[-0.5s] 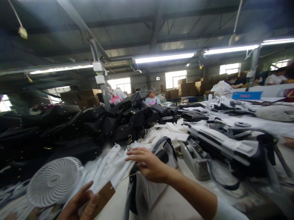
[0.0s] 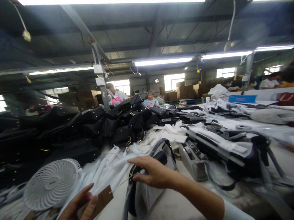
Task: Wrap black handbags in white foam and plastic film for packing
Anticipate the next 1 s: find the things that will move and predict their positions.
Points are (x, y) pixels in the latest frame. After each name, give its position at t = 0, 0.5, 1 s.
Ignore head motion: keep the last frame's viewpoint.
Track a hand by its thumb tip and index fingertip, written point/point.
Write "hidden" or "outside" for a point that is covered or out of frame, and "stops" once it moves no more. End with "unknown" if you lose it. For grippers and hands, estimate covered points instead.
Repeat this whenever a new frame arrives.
black handbag with wrapped straps: (149, 180) (150, 169) (153, 160)
right hand: (136, 178)/(129, 164) (160, 149)/(157, 150) (159, 133)/(156, 133)

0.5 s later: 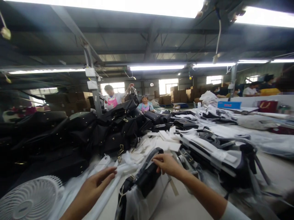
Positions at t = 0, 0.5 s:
black handbag with wrapped straps: (143, 183) (146, 173)
left hand: (114, 175)/(115, 170) (141, 161)/(139, 167)
right hand: (153, 161)/(151, 161) (153, 143)/(150, 143)

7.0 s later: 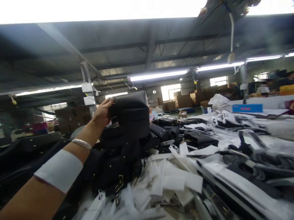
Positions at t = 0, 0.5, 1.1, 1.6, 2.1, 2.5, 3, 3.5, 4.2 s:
black handbag with gold clasp: (130, 116) outside outside outside outside outside outside outside outside
left hand: (115, 99)/(115, 100) outside outside outside outside outside outside outside outside

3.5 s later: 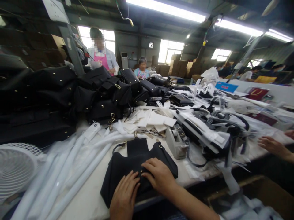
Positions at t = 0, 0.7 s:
right hand: (145, 174)/(141, 167) (142, 170)/(143, 173)

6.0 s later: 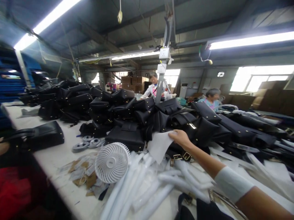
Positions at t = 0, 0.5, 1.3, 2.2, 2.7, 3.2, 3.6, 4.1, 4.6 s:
thin white foam sheet: (159, 145) (208, 176) outside outside outside outside outside outside outside
right hand: (169, 134)/(170, 136) outside/(256, 206) outside outside outside outside outside outside outside

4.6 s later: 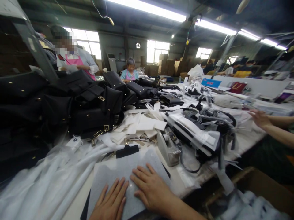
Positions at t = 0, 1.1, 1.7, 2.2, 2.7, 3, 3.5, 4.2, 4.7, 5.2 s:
left hand: (123, 199)/(129, 183) (120, 194)/(130, 182) (117, 199)/(129, 185) (116, 201)/(129, 185) (117, 201)/(129, 185) (117, 200)/(129, 186) (115, 200)/(130, 184) (117, 200)/(130, 186) (117, 200)/(130, 187) (115, 202)/(131, 189)
right hand: (134, 194)/(130, 177) (136, 185)/(133, 183) (138, 185)/(131, 185) (137, 189)/(132, 187) (137, 189)/(130, 189) (137, 185)/(130, 186) (138, 188)/(130, 189) (138, 189)/(131, 188) (140, 187)/(131, 186) (140, 185)/(130, 180)

